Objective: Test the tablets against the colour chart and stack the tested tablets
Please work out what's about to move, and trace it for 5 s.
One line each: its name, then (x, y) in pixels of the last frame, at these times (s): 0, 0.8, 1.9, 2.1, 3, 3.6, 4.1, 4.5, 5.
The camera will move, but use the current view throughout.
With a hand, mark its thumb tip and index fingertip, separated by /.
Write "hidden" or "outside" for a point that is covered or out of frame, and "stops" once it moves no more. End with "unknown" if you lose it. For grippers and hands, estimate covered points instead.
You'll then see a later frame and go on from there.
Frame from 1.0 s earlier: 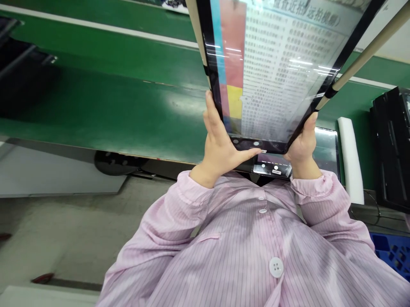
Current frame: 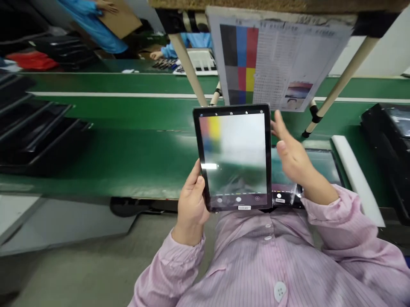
black tablet: (234, 159) (238, 176) (232, 174) stops
black tablet: (283, 181) (283, 181) (278, 171) (278, 180) (262, 126) (262, 119) (248, 146) (258, 155) (269, 175)
black tablet: (322, 171) (322, 171) (322, 171) (322, 171) (322, 171) (322, 171) (322, 171) (322, 171) (314, 182)
left hand: (203, 175)/(198, 162) (211, 183)/(206, 172) (250, 208)/(256, 212) (253, 202)/(265, 208) (245, 180)/(210, 150) (258, 178)/(209, 150) (210, 166)/(208, 147) (229, 168)/(222, 151) (252, 168)/(249, 161)
right hand: (280, 141)/(277, 108) (274, 135)/(270, 153) (294, 125)/(290, 141) (300, 130)/(293, 144) (309, 121)/(277, 109) (312, 113)/(274, 107) (305, 137)/(289, 107) (306, 150)/(301, 114) (328, 151)/(327, 154)

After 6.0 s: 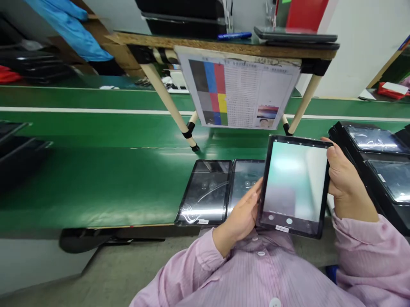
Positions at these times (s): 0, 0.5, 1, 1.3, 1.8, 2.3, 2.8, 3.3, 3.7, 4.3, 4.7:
black tablet: (295, 186) (233, 150) (227, 141) (225, 139) (218, 149) (217, 147) (218, 145) (256, 162) (293, 188) stops
left hand: (257, 191)/(264, 178) (188, 189)/(183, 164) (230, 200)/(167, 168) (233, 201)/(167, 168) (181, 189)/(174, 163) (181, 181)/(177, 159) (183, 181)/(176, 159) (229, 178)/(220, 161) (279, 190)/(272, 179) (241, 189)/(244, 182) (212, 190)/(213, 180)
right hand: (328, 144)/(321, 137) (277, 146)/(250, 139) (269, 139)/(245, 124) (268, 140)/(247, 123) (265, 138)/(237, 138) (266, 135)/(236, 138) (267, 138)/(243, 125) (299, 156)/(292, 127) (322, 167)/(310, 159) (298, 189)/(288, 183) (293, 189)/(282, 180)

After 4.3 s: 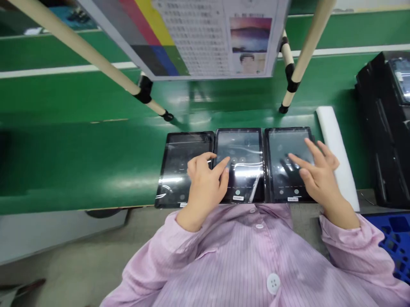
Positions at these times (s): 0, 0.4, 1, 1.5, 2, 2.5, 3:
black tablet: (183, 169) (183, 169) (183, 169) (183, 169) (184, 175) (193, 189) (387, 92)
black tablet: (239, 165) (239, 165) (239, 165) (239, 165) (237, 167) (262, 183) outside
black tablet: (291, 164) (291, 164) (291, 164) (291, 164) (292, 167) (348, 202) outside
black three-slot tray: (239, 169) (239, 169) (239, 169) (239, 169) (237, 170) (261, 188) outside
left hand: (225, 168)/(231, 158) (191, 171)/(193, 157) (185, 180)/(192, 169) (170, 174)/(169, 161) (166, 179)/(169, 175) (177, 183)/(175, 166) (351, 31)/(362, 58)
right hand: (299, 167)/(288, 158) (291, 168)/(279, 155) (259, 171)/(253, 162) (321, 169)/(309, 164) (321, 151)/(312, 157) (360, 198)/(359, 181) unknown

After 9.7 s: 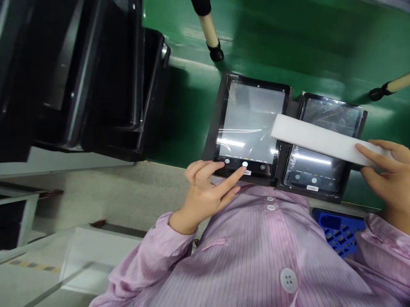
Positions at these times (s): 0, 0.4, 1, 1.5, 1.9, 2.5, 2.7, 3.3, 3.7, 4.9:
black tablet: (252, 126) (252, 126) (252, 126) (252, 126) (252, 126) (252, 126) (252, 126) (252, 126) (241, 126) outside
white foam strip: (343, 147) (340, 150) (331, 150) (340, 152) (344, 150) (401, 175) (406, 159) (402, 184) stops
left hand: (239, 183)/(245, 168) (265, 192)/(277, 178) (294, 194)/(315, 188) (278, 188)/(292, 183) (255, 183)/(265, 176) (255, 187)/(262, 173) (256, 183)/(265, 170) (227, 166)/(200, 119) (213, 124)/(214, 118) unknown
right hand: (361, 161)/(356, 148) (359, 160)/(349, 151) (354, 164)/(337, 148) (358, 163)/(342, 151) (359, 161)/(353, 146) (384, 189)/(398, 180) (355, 185)/(382, 171) (325, 180)/(351, 158) (331, 179)/(342, 157) unknown

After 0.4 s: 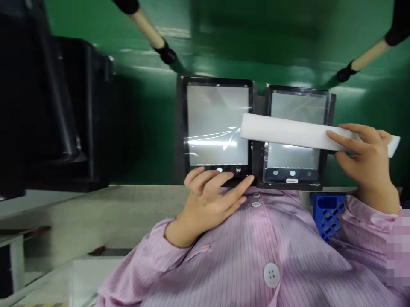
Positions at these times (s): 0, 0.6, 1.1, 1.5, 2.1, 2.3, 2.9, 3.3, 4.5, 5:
black tablet: (218, 128) (218, 128) (218, 128) (218, 128) (218, 128) (218, 128) (218, 128) (208, 130) hidden hidden
white foam strip: (317, 136) (308, 138) (316, 139) (320, 136) (380, 150) (381, 135) (380, 160) stops
left hand: (244, 194)/(253, 179) (274, 191)/(293, 182) (258, 187)/(271, 180) (232, 188)/(241, 178) (235, 190)/(239, 175) (236, 186)/(243, 172) (207, 173)/(166, 129) (169, 135)/(177, 126) unknown
right hand: (336, 144)/(326, 136) (333, 149)/(313, 135) (336, 147)/(319, 137) (336, 145)/(327, 131) (366, 166)/(379, 155) (338, 168)/(361, 150) (307, 169)/(331, 142) (308, 170)/(316, 145) unknown

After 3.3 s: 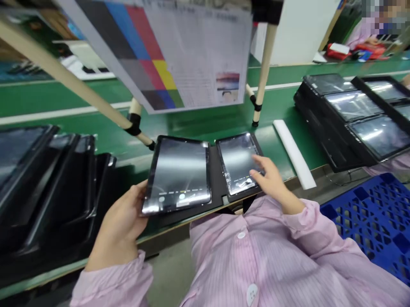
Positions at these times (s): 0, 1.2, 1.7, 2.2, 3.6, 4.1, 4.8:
black tablet: (179, 175) (181, 117) (176, 121) (189, 150) (141, 225) stops
black tablet: (241, 164) (241, 164) (241, 164) (241, 164) (247, 161) (178, 120) (183, 106)
left hand: (152, 183)/(157, 181) (208, 175)/(114, 155) (149, 185)/(123, 153) (156, 186)/(140, 167) (227, 167)/(216, 156) unknown
right hand: (250, 171)/(249, 157) (229, 118)/(208, 128) (232, 119)/(206, 128) unknown

